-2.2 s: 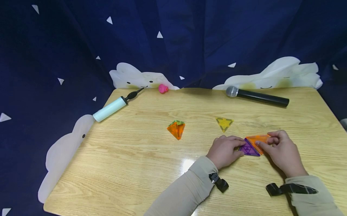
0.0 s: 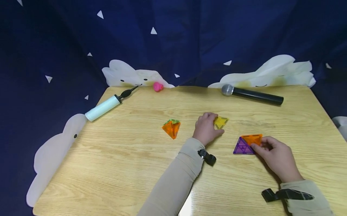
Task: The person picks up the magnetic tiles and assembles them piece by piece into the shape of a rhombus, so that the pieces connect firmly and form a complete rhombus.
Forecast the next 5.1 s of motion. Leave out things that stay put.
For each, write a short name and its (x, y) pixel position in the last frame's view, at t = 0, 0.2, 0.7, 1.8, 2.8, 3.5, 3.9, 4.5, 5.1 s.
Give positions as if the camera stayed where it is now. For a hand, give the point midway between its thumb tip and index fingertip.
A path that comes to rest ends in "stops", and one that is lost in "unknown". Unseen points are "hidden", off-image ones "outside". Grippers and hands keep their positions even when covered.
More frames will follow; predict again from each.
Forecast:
yellow triangular magnetic tile: (221, 122) (220, 123) (218, 129) (225, 137) (232, 139) (234, 139) (235, 140) (236, 140) (239, 140)
left hand: (222, 122) (222, 123) (220, 129) (229, 139) (234, 140) (237, 140) (237, 140) (239, 139) (242, 140)

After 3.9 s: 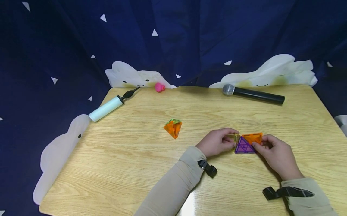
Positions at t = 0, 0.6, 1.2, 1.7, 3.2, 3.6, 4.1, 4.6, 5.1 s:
orange triangular magnetic tile: (254, 139) (252, 139) (252, 140) (252, 141) (247, 150) (249, 150) (251, 149) (250, 145) (249, 145)
yellow triangular magnetic tile: (236, 139) (237, 139) (240, 139) (242, 140) (238, 142) (239, 144) (236, 145) (240, 155) (240, 155)
left hand: (238, 139) (240, 138) (243, 139) (244, 140) (234, 135) (241, 144) (241, 147) (249, 144) (249, 143)
right hand: (257, 143) (254, 143) (253, 144) (253, 144) (242, 147) (244, 147) (245, 146) (249, 146) (249, 145)

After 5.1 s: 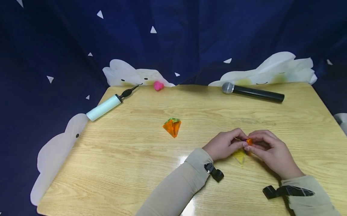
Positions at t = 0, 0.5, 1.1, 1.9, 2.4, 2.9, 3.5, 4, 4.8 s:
purple triangular magnetic tile: (246, 140) (248, 139) (246, 134) (254, 141) (254, 142) (252, 143) (248, 144) (247, 146) (239, 146)
orange triangular magnetic tile: (249, 144) (264, 139) (261, 136) (266, 136) (265, 135) (262, 137) (256, 138) (254, 139) (248, 145)
yellow triangular magnetic tile: (240, 156) (240, 156) (240, 156) (242, 150) (237, 148) (240, 139) stops
left hand: (249, 142) (241, 138) (239, 133) (246, 150) (234, 149) (239, 144) (244, 138) (246, 139) (233, 133)
right hand: (249, 144) (260, 132) (261, 128) (265, 130) (265, 132) (261, 134) (254, 136) (251, 139) (245, 144)

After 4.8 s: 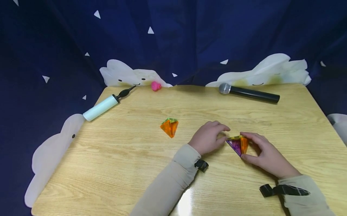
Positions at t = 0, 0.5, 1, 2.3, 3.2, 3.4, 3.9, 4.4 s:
purple triangular magnetic tile: (236, 146) (235, 147) (233, 146) (212, 130) stops
orange triangular magnetic tile: (244, 145) (243, 147) (242, 149) (217, 135) stops
yellow triangular magnetic tile: (235, 138) (234, 139) (236, 139) (223, 131) (223, 131) (222, 131) (222, 128) (220, 127)
orange and green magnetic tile pyramid: (170, 127) (170, 127) (171, 127) (178, 128) (193, 128) (194, 128) (197, 128) (200, 129)
left hand: (229, 133) (193, 115) (174, 120) (178, 130) (192, 127) (193, 127) stops
right hand: (241, 144) (241, 145) (239, 148) (242, 144) (226, 135) (221, 134) (221, 131) (225, 131)

